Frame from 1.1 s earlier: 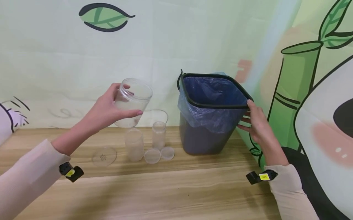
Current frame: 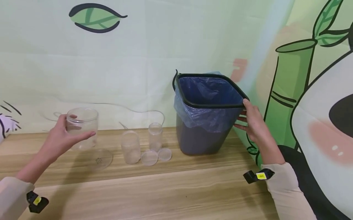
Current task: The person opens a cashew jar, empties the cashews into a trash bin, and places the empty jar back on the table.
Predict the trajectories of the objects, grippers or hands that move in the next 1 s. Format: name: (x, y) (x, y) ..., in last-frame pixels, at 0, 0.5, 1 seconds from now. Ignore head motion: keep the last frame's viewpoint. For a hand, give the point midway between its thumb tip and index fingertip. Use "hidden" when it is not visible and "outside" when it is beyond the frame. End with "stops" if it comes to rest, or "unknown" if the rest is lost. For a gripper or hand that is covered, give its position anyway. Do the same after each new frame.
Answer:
large clear plastic jar: (82, 128) (80, 139) hidden
left hand: (90, 124) (86, 131) unknown

